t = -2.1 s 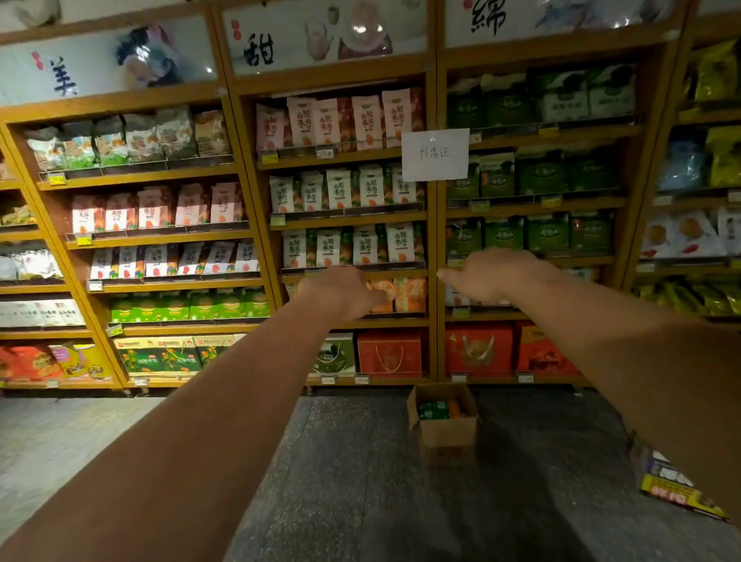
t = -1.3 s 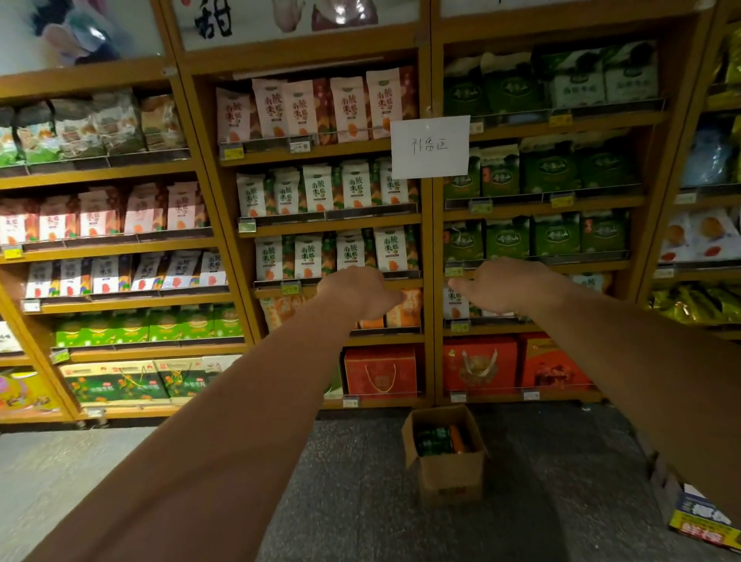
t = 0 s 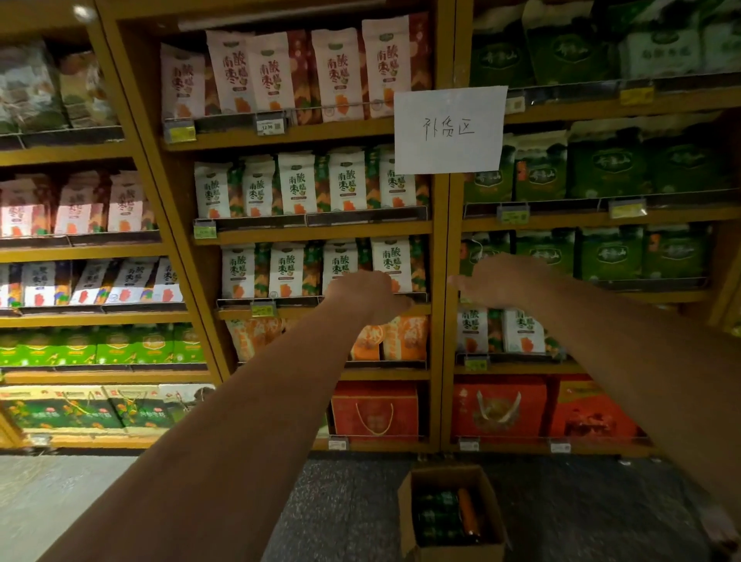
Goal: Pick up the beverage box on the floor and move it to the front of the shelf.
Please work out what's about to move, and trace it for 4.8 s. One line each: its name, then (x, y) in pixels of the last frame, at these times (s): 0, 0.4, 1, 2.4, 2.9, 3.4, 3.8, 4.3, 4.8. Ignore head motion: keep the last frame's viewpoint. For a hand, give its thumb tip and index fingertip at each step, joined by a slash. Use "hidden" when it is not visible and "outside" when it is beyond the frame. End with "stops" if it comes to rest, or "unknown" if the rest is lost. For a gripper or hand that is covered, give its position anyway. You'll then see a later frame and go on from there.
open cardboard box: (452, 518) (452, 518) (452, 518) (452, 518) (452, 518) (458, 528) (460, 531) (444, 516) (411, 518)
left hand: (413, 298)/(385, 295) (433, 286)/(407, 289) (422, 267)/(407, 268) (440, 390)/(424, 395) (426, 458)/(410, 459) (419, 508)/(410, 516) (408, 516)/(405, 522) (392, 522)/(391, 526) (367, 553)/(372, 561)
right hand: (447, 271)/(479, 272) (464, 270)/(495, 284) (442, 259)/(466, 274) (465, 385)/(486, 394) (471, 453)/(482, 459) (486, 500)/(499, 509) (491, 505)/(501, 515) (469, 483)/(480, 485) (428, 471)/(436, 468)

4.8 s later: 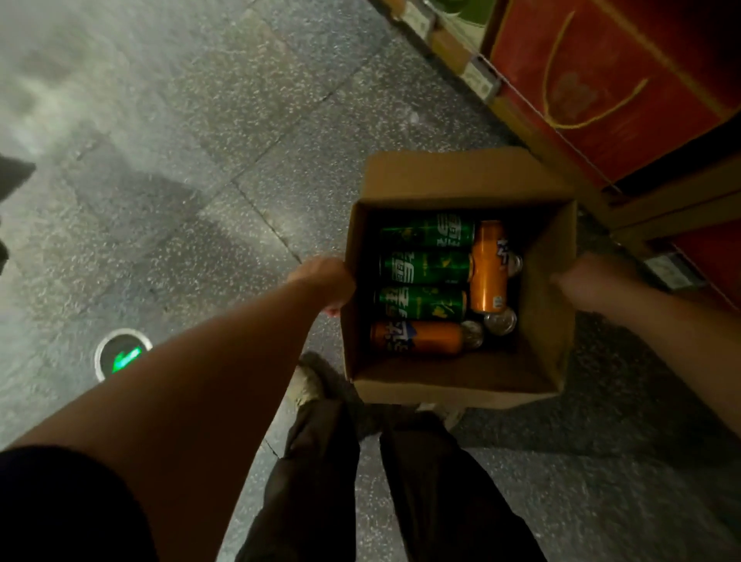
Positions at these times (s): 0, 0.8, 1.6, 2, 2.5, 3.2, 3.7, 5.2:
open cardboard box: (459, 287) (97, 420) outside outside outside outside outside outside
left hand: (347, 281)/(343, 297) (25, 512)/(37, 521) outside outside outside outside outside outside
right hand: (551, 276)/(572, 283) (131, 340)/(163, 323) outside outside outside outside outside outside

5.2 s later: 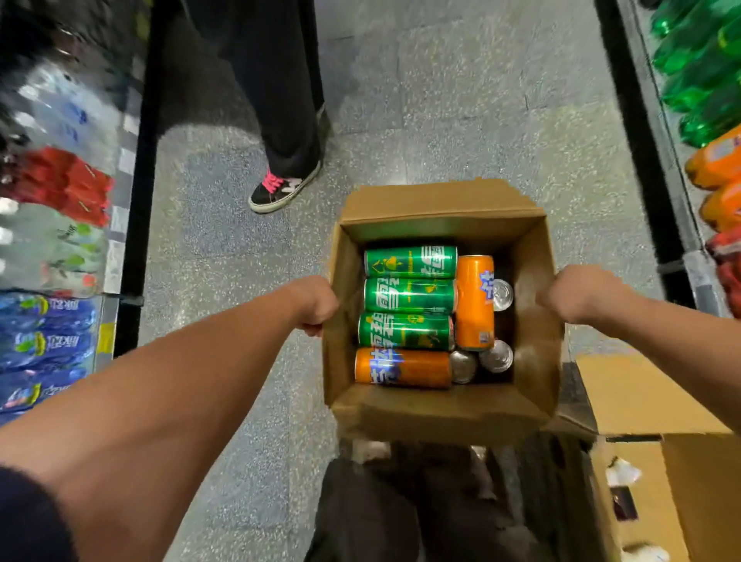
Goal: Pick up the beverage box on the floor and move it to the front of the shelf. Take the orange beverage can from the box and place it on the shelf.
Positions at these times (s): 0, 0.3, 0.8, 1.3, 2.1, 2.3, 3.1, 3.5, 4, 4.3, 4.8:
open cardboard box: (442, 315) (470, 209) (505, 49) outside outside outside outside outside outside stops
orange Fanta can: (475, 302) (475, 302) (475, 302) (475, 302) (475, 302) (475, 302) (475, 302) (475, 302) (475, 302) (577, 21) (572, 32)
orange Fanta can: (403, 367) (403, 367) (403, 367) (403, 367) (403, 367) (403, 367) (403, 367) (403, 367) (403, 367) outside (523, 4)
left hand: (324, 312)/(323, 334) (358, 209)/(359, 223) (405, 47)/(407, 55) outside outside outside outside outside outside outside/(546, 4) (531, 8)/(540, 20)
right hand: (547, 296)/(556, 302) (561, 188)/(578, 200) (602, 23)/(609, 34) outside outside outside outside/(603, 16) (606, 1)/(598, 21) outside (581, 12)/(591, 35) (573, 15)/(585, 43)

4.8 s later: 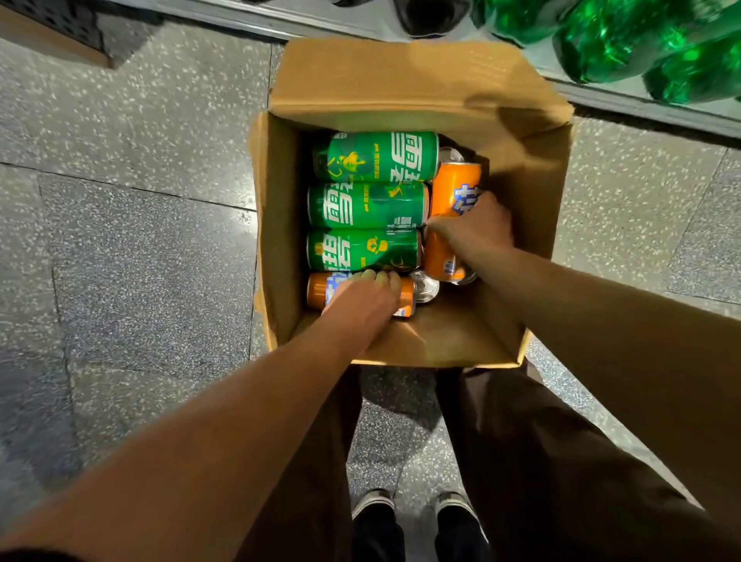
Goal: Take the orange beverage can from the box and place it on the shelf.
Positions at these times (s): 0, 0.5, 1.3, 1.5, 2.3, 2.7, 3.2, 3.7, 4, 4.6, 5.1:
orange Fanta can: (452, 221) (450, 230) (451, 238) (451, 239) (448, 237) (447, 222) (456, 215) (467, 221) (466, 215) (482, 178) (539, 104)
orange Fanta can: (360, 293) (358, 292) (355, 292) (355, 290) (359, 289) (362, 268) (365, 237) (384, 238) (391, 220) (399, 169) (422, 81)
left hand: (380, 286)/(392, 261) (392, 289)/(394, 264) (386, 307)/(396, 268) (386, 315)/(397, 271) (372, 324)/(391, 272) (373, 296)/(328, 241) (345, 239)/(321, 244) (382, 289)/(384, 273) (397, 281)/(385, 224) (421, 253)/(403, 138) unknown
right hand: (425, 216)/(471, 192) (426, 229)/(471, 196) (432, 245)/(471, 206) (433, 248)/(470, 211) (429, 252)/(471, 206) (427, 244)/(474, 203) (443, 233)/(495, 191) (450, 230)/(501, 194) (452, 209)/(497, 175) (451, 129)/(553, 79) unknown

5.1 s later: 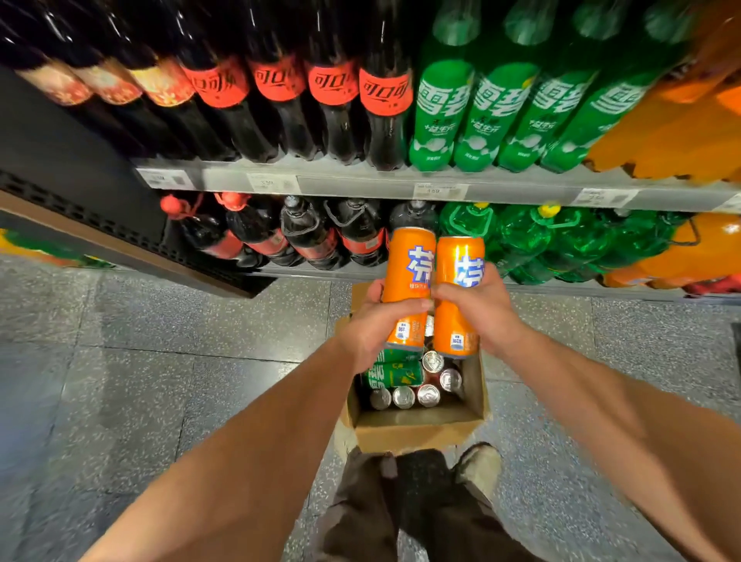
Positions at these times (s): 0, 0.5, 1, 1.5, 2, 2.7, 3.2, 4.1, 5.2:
orange Fanta can: (459, 297) (502, 218) (620, 34) hidden hidden hidden hidden hidden hidden
orange Fanta can: (409, 289) (426, 199) (455, 15) hidden hidden hidden hidden hidden hidden
left hand: (436, 308)/(412, 282) (472, 226)/(432, 191) (553, 46)/(461, 0) unknown
right hand: (426, 293)/(453, 272) (458, 209)/(494, 175) outside unknown

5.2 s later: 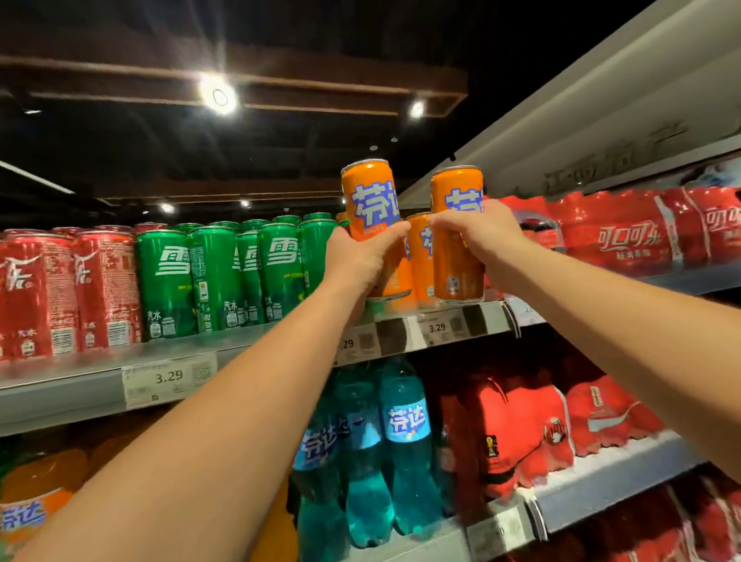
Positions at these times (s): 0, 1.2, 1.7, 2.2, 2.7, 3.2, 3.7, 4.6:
orange Fanta can: (459, 235) (441, 252) (438, 254) (440, 253) (436, 254) (435, 255) (439, 254) (442, 255)
orange Fanta can: (376, 229) (391, 250) (394, 258) (395, 258) (394, 259) (394, 260) (398, 260) (402, 260)
left hand: (409, 221)/(375, 227) (417, 239)/(388, 246) (423, 252)/(387, 250) (424, 257)/(373, 247) (420, 259)/(382, 258) (418, 261)/(382, 262) (423, 260)/(388, 260) (416, 263)/(386, 263)
right hand: (424, 214)/(439, 213) (416, 234)/(429, 231) (418, 234)/(436, 230) (423, 252)/(441, 247) (421, 267)/(433, 258) (423, 276)/(430, 268) (420, 273)/(446, 260) (434, 283)/(457, 277)

